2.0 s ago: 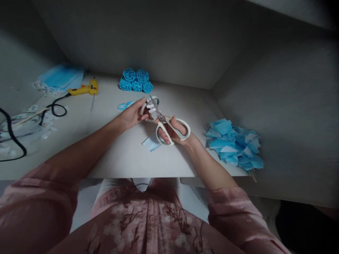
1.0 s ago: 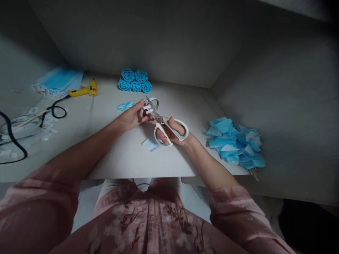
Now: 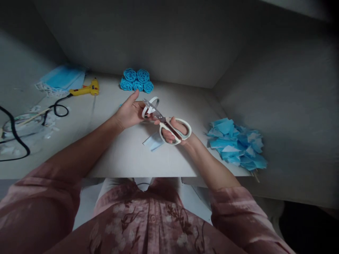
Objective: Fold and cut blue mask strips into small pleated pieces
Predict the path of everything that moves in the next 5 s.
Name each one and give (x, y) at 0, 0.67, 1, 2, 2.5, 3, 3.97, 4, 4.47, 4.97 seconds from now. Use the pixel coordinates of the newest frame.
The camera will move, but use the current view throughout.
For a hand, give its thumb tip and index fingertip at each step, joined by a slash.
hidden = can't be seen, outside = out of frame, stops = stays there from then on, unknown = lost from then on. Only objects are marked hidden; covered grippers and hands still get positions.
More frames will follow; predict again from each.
white-handled scissors: (167, 123) (161, 129) (160, 129) (159, 128) (161, 127) (162, 127) (163, 129) (163, 128) (161, 126) (161, 129)
white tape roll: (151, 108) (148, 114) (149, 108) (147, 102) (148, 106) (150, 105) (143, 96) (143, 96) (149, 104) (149, 107)
left hand: (140, 84)/(147, 108) (151, 104)/(149, 114) (153, 99)/(150, 111) (150, 98)/(149, 107) (153, 93)/(149, 106) (153, 93)/(151, 106) (143, 81)/(146, 95) (144, 82)/(147, 96) (151, 93)/(153, 105) (151, 99)/(149, 109)
right hand: (167, 112)/(154, 127) (154, 134)/(149, 133) (152, 133)/(151, 126) (153, 134)/(153, 125) (170, 125)/(150, 129) (171, 124)/(149, 130) (165, 138)/(150, 134) (169, 134)/(152, 132) (168, 125)/(151, 129) (171, 128)/(151, 133)

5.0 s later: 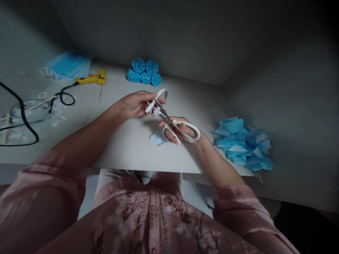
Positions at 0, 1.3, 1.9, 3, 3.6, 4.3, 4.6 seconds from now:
white-handled scissors: (172, 124) (162, 136) (171, 125) (169, 127) (181, 113) (180, 115) (177, 118)
white tape roll: (159, 101) (155, 93) (160, 101) (161, 104) (154, 91) (156, 92) (159, 94)
left hand: (161, 93)/(159, 103) (159, 85)/(159, 96) (164, 95)/(160, 105) (163, 99)/(157, 108) (152, 74)/(161, 86) (155, 85)/(158, 89) (156, 86)/(161, 90)
right hand: (182, 124)/(160, 127) (164, 144)/(150, 136) (176, 127)/(159, 128) (171, 127)/(156, 129) (191, 111)/(168, 108) (187, 107)/(165, 115) (182, 110)/(164, 120)

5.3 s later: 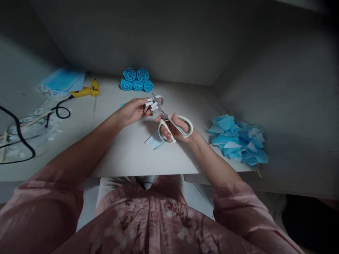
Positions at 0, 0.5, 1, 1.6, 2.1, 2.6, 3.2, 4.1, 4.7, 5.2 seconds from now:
white-handled scissors: (168, 121) (168, 119) (171, 115) (168, 121) (168, 121) (169, 119) (173, 118) (149, 151) (216, 127) (185, 131)
white tape roll: (155, 105) (151, 99) (147, 96) (151, 100) (155, 107) (156, 108) (157, 108) (153, 107) (165, 107) (165, 107)
left hand: (150, 99)/(153, 106) (144, 92)/(151, 95) (142, 86)/(150, 89) (144, 90)/(153, 92) (154, 99)/(157, 105) (157, 104)/(155, 110) (152, 101)/(159, 107) (154, 96)/(150, 107) (177, 96)/(179, 98) (180, 146)/(176, 146)
right hand: (172, 112)/(157, 124) (174, 112)/(156, 122) (178, 101)/(155, 111) (172, 106)/(152, 122) (172, 106)/(150, 121) (173, 103)/(151, 118) (179, 105)/(158, 121) (150, 165)/(141, 152) (229, 131)/(212, 122) (193, 133)/(186, 131)

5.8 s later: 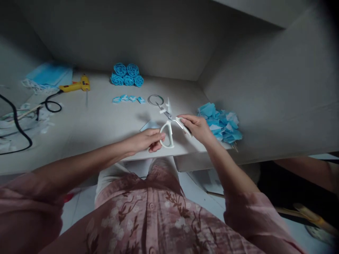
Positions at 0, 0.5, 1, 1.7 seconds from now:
white-handled scissors: (171, 122) (165, 111) (166, 118) (166, 118)
left hand: (170, 132)/(162, 140) (133, 103)/(136, 107) (128, 100)/(127, 93) (129, 105)/(130, 96)
right hand: (179, 118)/(175, 118) (172, 105)/(172, 107) (153, 110)/(150, 109) (138, 105)/(131, 92)

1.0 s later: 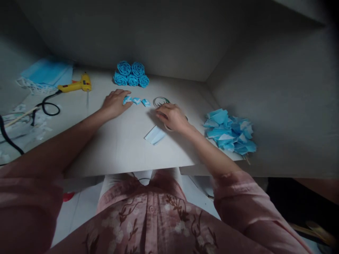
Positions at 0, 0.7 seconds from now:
right hand: (157, 114)/(154, 112) (141, 107)/(134, 92)

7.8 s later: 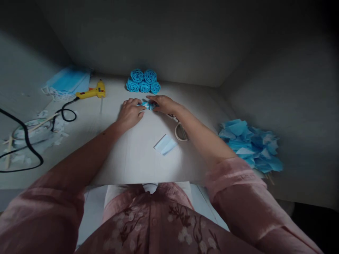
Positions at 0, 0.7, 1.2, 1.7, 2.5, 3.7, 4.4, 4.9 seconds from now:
flat blue and white mask piece: (165, 145) (164, 145) (163, 116) (156, 123) (164, 119) (163, 121) (162, 114) (160, 116)
left hand: (142, 112)/(147, 110) (158, 114)/(158, 117) (164, 116)/(162, 110) (163, 119)/(159, 106) (165, 122)/(163, 114) (163, 115)/(159, 116) (156, 103)/(157, 96) (158, 110)/(154, 91)
right hand: (154, 109)/(145, 97) (162, 136)/(160, 134) (166, 110)/(169, 112) (158, 116)/(156, 103) (166, 109)/(165, 113) (162, 113)/(162, 102) (167, 117)/(161, 110) (165, 111)/(162, 117)

